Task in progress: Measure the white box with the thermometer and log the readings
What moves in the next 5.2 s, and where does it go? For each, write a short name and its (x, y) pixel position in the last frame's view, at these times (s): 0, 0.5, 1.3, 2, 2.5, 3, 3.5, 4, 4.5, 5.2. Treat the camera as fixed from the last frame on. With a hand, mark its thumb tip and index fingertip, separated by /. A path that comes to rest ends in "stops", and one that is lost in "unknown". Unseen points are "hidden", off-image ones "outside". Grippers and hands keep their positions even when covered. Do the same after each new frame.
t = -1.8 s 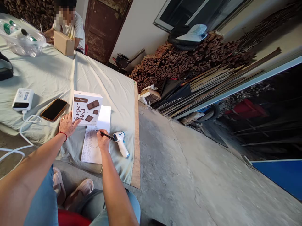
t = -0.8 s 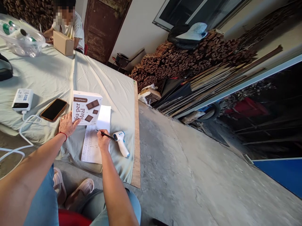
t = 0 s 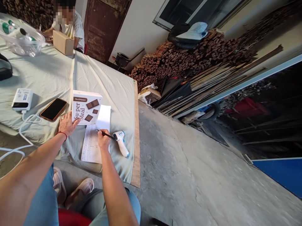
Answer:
white infrared thermometer: (121, 142) (121, 142) (119, 139) (89, 127) (89, 129) (97, 130) (105, 131) (121, 140) stops
black pen: (108, 135) (104, 140) (93, 142) (93, 142) (93, 142) (93, 142) (93, 142) (93, 142) (103, 130) (103, 135)
right hand: (101, 131)/(100, 132) (102, 132)/(102, 131) (115, 141)/(119, 139) (85, 130)/(85, 134) (85, 132)/(85, 136) unknown

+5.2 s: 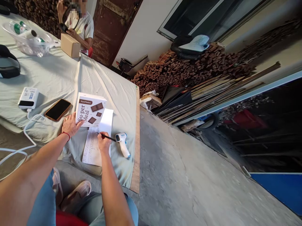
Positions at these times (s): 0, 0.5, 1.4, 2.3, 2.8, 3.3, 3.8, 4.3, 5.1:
black pen: (109, 137) (109, 138) (110, 138) (110, 137) (111, 138) (111, 138) (111, 138) (109, 137) (101, 144)
right hand: (99, 134)/(100, 134) (100, 134)/(100, 135) (101, 134)/(100, 135) (102, 134)/(101, 135) (103, 135)/(102, 135) (103, 134)/(102, 135) (103, 134)/(102, 135) (102, 134)/(101, 136) (112, 144)/(114, 138)

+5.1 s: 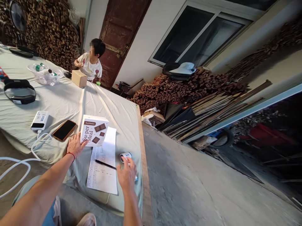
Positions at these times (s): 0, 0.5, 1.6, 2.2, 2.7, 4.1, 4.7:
white infrared thermometer: (127, 160) (121, 153) (101, 137) (106, 140) (128, 160) (129, 165) (129, 165)
black pen: (106, 164) (106, 164) (106, 164) (106, 164) (106, 164) (115, 159) (115, 159)
right hand: (118, 166)/(120, 159) (118, 157)/(118, 157) (99, 139)/(98, 143) (104, 142)/(102, 145) (126, 165)/(131, 161) (105, 155)/(105, 156) (106, 155)/(106, 156)

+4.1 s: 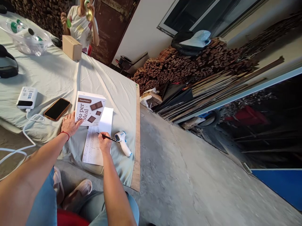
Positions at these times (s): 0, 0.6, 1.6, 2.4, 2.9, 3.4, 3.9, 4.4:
white Super Meal box: (90, 109) (90, 109) (90, 108) (90, 109) (90, 109) (91, 112) (98, 110) (104, 108)
black pen: (109, 137) (109, 138) (110, 138) (110, 138) (111, 139) (98, 143) stops
right hand: (100, 134)/(99, 135) (101, 134)/(100, 135) (101, 134)/(101, 135) (103, 135)/(102, 136) (105, 134)/(105, 134) (107, 146)/(105, 142) (103, 145)/(102, 140) (103, 144)/(102, 141)

